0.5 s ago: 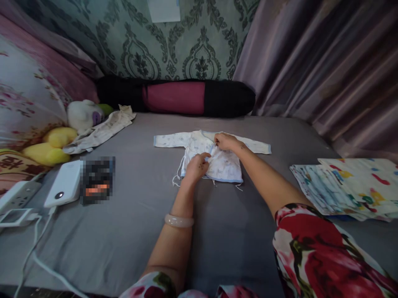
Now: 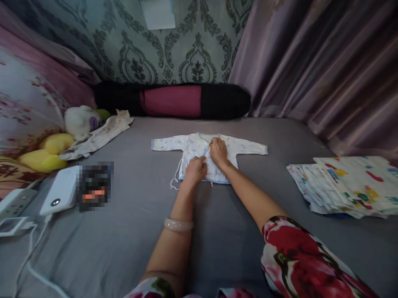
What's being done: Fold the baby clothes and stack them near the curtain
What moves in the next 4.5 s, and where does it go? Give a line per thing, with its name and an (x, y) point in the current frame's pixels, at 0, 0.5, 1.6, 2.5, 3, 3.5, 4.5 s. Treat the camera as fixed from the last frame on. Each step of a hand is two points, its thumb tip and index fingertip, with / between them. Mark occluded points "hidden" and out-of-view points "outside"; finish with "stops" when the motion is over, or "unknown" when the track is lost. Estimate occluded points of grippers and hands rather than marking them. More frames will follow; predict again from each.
left hand: (205, 164)/(206, 158) (207, 167)/(206, 159) (204, 165)/(204, 157) (203, 168)/(203, 162) (180, 168)/(176, 167) (183, 173)/(181, 176) (184, 185)/(179, 181)
right hand: (212, 144)/(211, 143) (210, 154)/(212, 146) (214, 170)/(213, 158) (236, 174)/(236, 176) (238, 172)/(239, 168) (233, 169)/(231, 163) (198, 156)/(204, 147)

